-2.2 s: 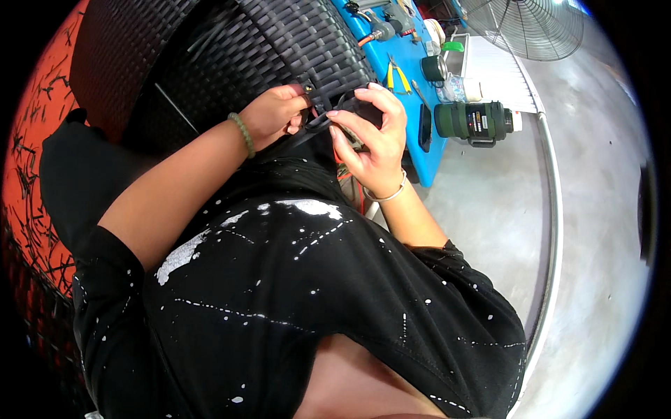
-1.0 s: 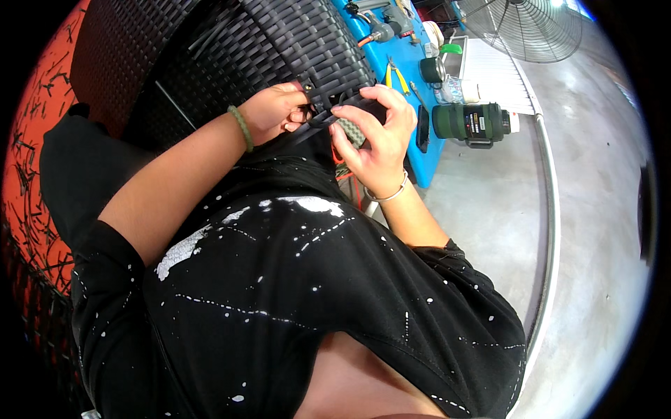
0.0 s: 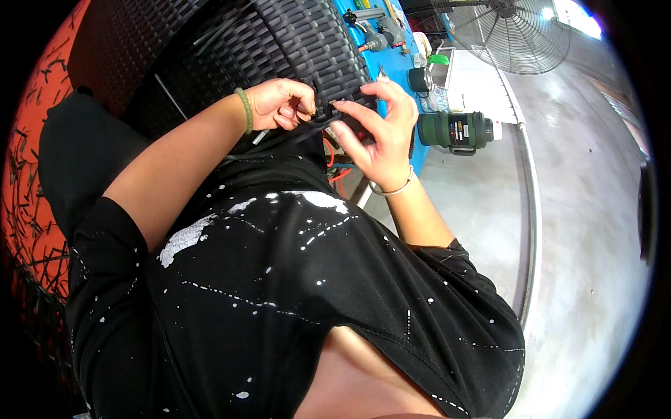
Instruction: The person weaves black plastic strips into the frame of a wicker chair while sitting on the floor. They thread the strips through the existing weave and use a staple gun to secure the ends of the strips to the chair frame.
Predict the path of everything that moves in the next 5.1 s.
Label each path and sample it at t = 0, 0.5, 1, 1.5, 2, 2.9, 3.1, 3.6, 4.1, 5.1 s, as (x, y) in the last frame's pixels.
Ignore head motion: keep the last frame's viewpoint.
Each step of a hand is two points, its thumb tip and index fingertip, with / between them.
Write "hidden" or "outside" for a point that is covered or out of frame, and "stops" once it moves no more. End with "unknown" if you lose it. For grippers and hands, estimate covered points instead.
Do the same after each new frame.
black wicker chair: (215, 52) (207, 54) (214, 54) (218, 68) (218, 68) (206, 80) (206, 79) (204, 77) (201, 76) (199, 72)
black plastic weaving strip: (323, 113) (323, 120) (331, 113) (334, 99) (322, 99) (328, 107) stops
left hand: (312, 105)/(295, 104) (314, 105)/(302, 106) (300, 110)/(291, 98) (322, 106)/(333, 97) (311, 105)/(315, 97) (314, 119)/(315, 105) (314, 120)/(315, 105) (308, 125)/(315, 108) (309, 134)/(319, 113) (314, 135)/(321, 114)
right hand: (343, 125)/(348, 109) (344, 108)/(350, 107) (362, 102)/(370, 96) (348, 96)/(332, 82) (337, 106)/(347, 99) (348, 101)/(361, 100) (351, 98)/(363, 97) (348, 100)/(358, 94) stops

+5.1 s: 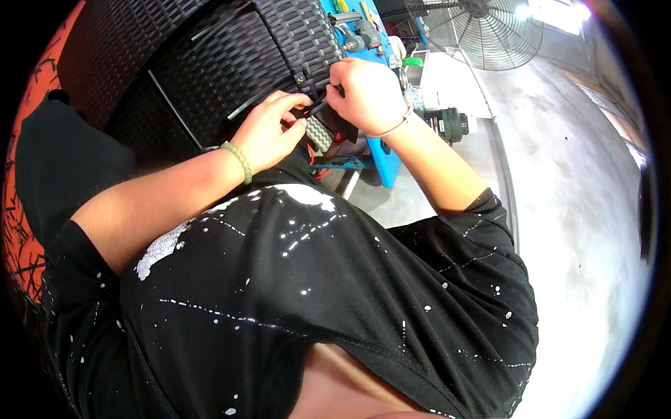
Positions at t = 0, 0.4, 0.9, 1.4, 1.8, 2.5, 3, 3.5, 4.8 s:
left hand: (303, 123)/(308, 103) (298, 119)/(306, 102) (296, 118)/(306, 101) (303, 87)/(311, 83) (297, 71)/(308, 81) (300, 69)/(307, 81) (296, 68)/(304, 79) (298, 72)/(301, 81) (304, 88)/(295, 93)

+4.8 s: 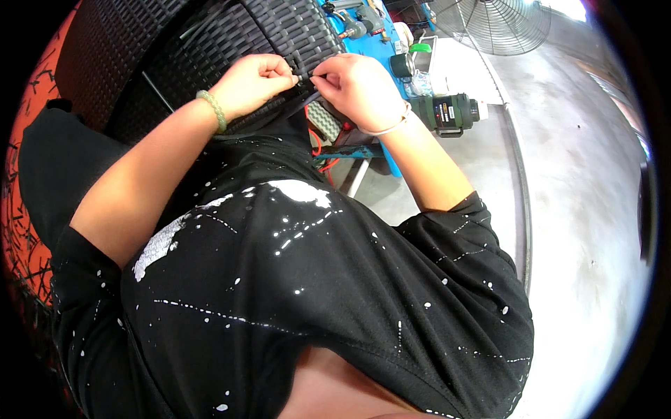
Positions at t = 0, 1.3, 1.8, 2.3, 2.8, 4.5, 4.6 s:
black wicker chair: (194, 56) (193, 64) (195, 66) (195, 67) (192, 66) (209, 63) (205, 66)
black plastic weaving strip: (304, 80) (293, 86) (295, 88) (290, 91) (290, 91) (273, 107) (285, 103)
left hand: (297, 82)/(288, 87) (292, 102)/(290, 87) (291, 102)/(289, 94) (288, 102)/(286, 92) (289, 105)/(284, 97) (261, 116)/(259, 114) (272, 114)/(273, 99)
right hand: (320, 81)/(324, 76) (315, 83)/(303, 76) (321, 89)/(306, 77) (318, 92)/(300, 81) (313, 93)/(300, 81) (351, 58)/(359, 34) (334, 69)/(349, 43)

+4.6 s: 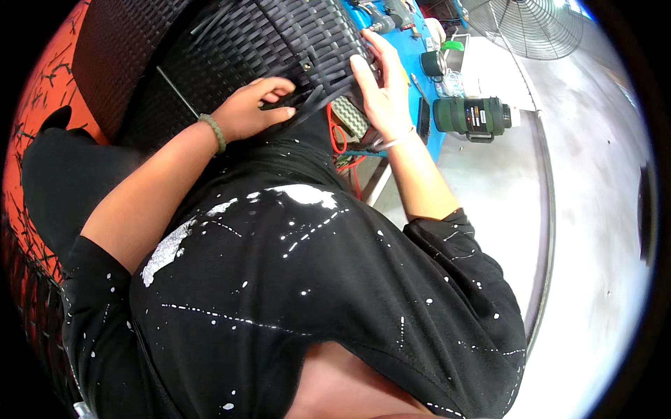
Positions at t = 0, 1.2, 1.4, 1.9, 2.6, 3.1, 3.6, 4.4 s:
black plastic weaving strip: (302, 97) (316, 92) (316, 92) (315, 95) (314, 85) (311, 92) (307, 96) (316, 99)
left hand: (287, 109)/(289, 93) (308, 106)/(308, 88) (308, 108)/(310, 89) (308, 102)/(308, 101) (307, 95)/(305, 94) (311, 107)/(282, 117) (303, 106)/(280, 114) (311, 114)/(294, 120)

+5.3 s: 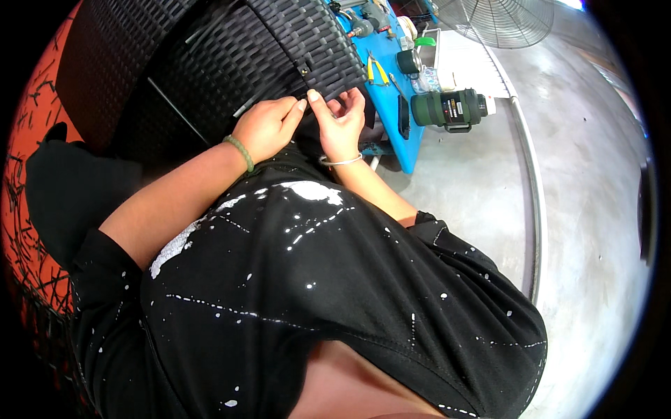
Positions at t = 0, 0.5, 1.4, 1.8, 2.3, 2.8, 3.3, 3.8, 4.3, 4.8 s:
black wicker chair: (202, 65) (200, 66) (192, 69) (190, 75) (187, 77) (186, 74) (189, 72) (191, 72) (196, 70) (187, 48)
black plastic weaving strip: (306, 97) (295, 93) (290, 93) (298, 99) (302, 96) (301, 98) (295, 93) (293, 93) (289, 91) (294, 58)
left hand: (303, 105)/(289, 116) (293, 100)/(284, 110) (288, 101)/(278, 110) (294, 108)/(281, 118) (297, 105)/(284, 118) (297, 108)/(283, 119) (289, 101)/(274, 113) (288, 101)/(273, 113) (281, 97)/(264, 113) (287, 62)/(269, 91)
right hand: (310, 94)/(345, 84) (296, 88)/(316, 71) (293, 80)/(312, 67) (295, 81)/(315, 80) (304, 77)/(308, 80) (300, 82)/(314, 77) (301, 90)/(308, 74) (299, 85)/(309, 76) (325, 59)/(313, 59) (346, 9)/(332, 22)

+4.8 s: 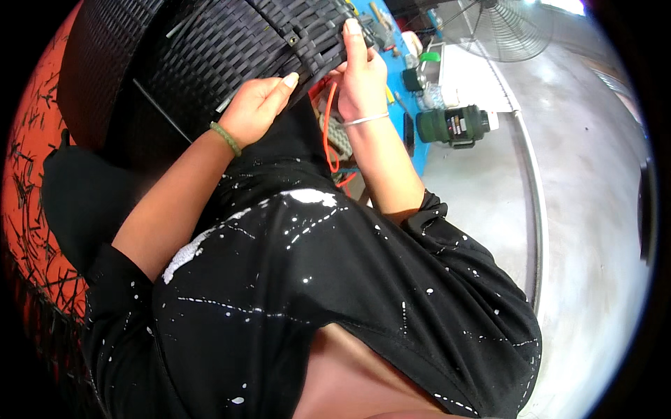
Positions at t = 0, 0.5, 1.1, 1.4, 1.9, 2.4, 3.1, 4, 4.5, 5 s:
black wicker chair: (194, 63) (149, 20) outside outside outside outside outside (174, 20) stops
black plastic weaving strip: (301, 78) (276, 47) (273, 19) (274, 14) (270, 15) (263, 6) (277, 3) (292, 5) stops
gray and red pneumatic staple gun: (375, 35) (375, 35) (375, 35) (375, 35) (375, 35) (375, 35) (380, 42) (316, 39) (307, 33) (309, 34)
left hand: (293, 81)/(275, 109) (279, 46)/(270, 67) (270, 25)/(260, 38) (274, 19)/(269, 29) (267, 19)/(259, 28) (264, 11)/(249, 28) (275, 9)/(265, 20) (286, 10)/(277, 22) (288, 12)/(280, 19) (286, 18)/(287, 16)
right hand: (353, 28)/(339, 42) (306, 4)/outside (275, 10)/outside (279, 20)/outside (383, 56)/(386, 56) (396, 69)/(389, 75) (389, 36)/(383, 39) (326, 79)/(339, 35) (334, 68)/(339, 29) (338, 68)/(339, 27)

